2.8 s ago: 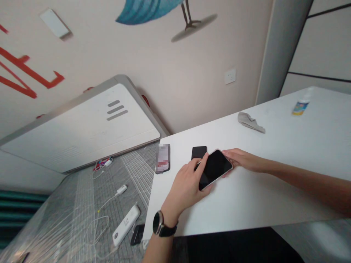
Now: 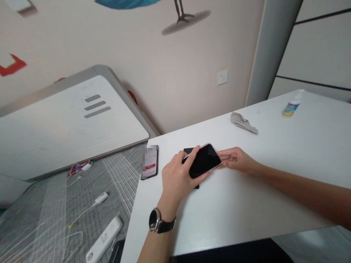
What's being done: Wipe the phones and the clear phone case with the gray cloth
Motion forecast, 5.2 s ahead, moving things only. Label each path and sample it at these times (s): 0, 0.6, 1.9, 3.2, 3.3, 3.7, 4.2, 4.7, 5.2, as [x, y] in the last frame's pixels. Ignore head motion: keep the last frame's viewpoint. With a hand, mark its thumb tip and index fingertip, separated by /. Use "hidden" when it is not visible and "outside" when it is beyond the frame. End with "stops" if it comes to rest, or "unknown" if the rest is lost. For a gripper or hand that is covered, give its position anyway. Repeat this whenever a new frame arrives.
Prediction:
black phone with pink edges: [202, 161] [201, 162] [203, 165] [219, 160] [218, 160] [215, 164] stops
clear phone case: [202, 162] [202, 163] [215, 163] [259, 179] [259, 179] [259, 179] [244, 205] [243, 209] [239, 207]
gray cloth: [243, 123] [243, 123] [243, 123] [242, 119] [239, 119] [247, 132] [242, 222] [239, 205] [239, 195]
left hand: [206, 171]/[198, 148] [203, 171]/[196, 148] [215, 181]/[200, 151] [225, 168]/[210, 152] [223, 168]/[208, 152] [300, 208]/[248, 165] [247, 245]/[223, 200] [249, 246]/[219, 205] [243, 243]/[217, 204]
right hand: [219, 166]/[206, 158] [217, 166]/[204, 159] [226, 165]/[213, 167] [241, 123]/[237, 120] [236, 125]/[232, 118] [247, 135]/[241, 130] outside/[235, 225] outside/[232, 210] [263, 259]/[231, 211]

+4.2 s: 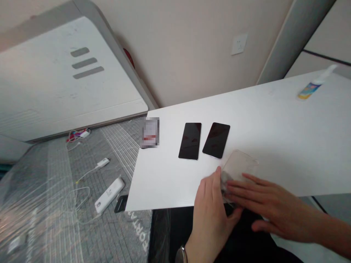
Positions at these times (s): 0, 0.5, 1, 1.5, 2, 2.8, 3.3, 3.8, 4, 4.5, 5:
clear phone case: [237, 175] [235, 178] [232, 177] [233, 179] [229, 182] [228, 181] [227, 182] [230, 182] [229, 184] [221, 185] [222, 185]
gray cloth: [233, 188] [231, 172] [234, 164] [234, 167] [234, 175] [217, 187] [239, 177] [239, 174] [246, 180] [257, 162] [250, 163]
left hand: [232, 204]/[220, 169] [234, 205]/[214, 173] [229, 202]/[213, 172] [230, 203]/[215, 174] [218, 205]/[206, 165] [220, 202]/[205, 164] [220, 203]/[203, 164] [219, 203]/[206, 167] [215, 202]/[207, 170] [199, 187]/[201, 189] [203, 187]/[196, 167]
right hand: [247, 222]/[227, 189] [249, 223]/[226, 177] [247, 213]/[225, 178] [250, 209]/[227, 178] [260, 188]/[238, 182] [247, 223]/[221, 201] [270, 201]/[246, 190] [262, 191]/[241, 182] [278, 190]/[256, 193] [278, 166]/[266, 164] [273, 170]/[257, 162]

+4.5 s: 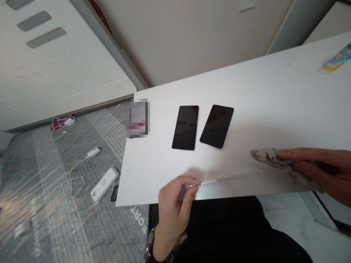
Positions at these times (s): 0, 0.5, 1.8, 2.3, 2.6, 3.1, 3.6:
gray cloth: [269, 157] [261, 159] [211, 171] [198, 182] [233, 163] [237, 164] [224, 180]
left hand: [195, 185]/[197, 186] [200, 182]/[192, 160] [212, 204]/[192, 166] [213, 204]/[194, 167] [213, 204]/[194, 168] [214, 205]/[205, 180] [213, 199]/[203, 175]
right hand: [292, 160]/[278, 158] [286, 165]/[267, 156] [233, 209]/[211, 177] [219, 225]/[196, 194] [255, 200]/[234, 176] [262, 196]/[241, 176] [252, 218]/[227, 194]

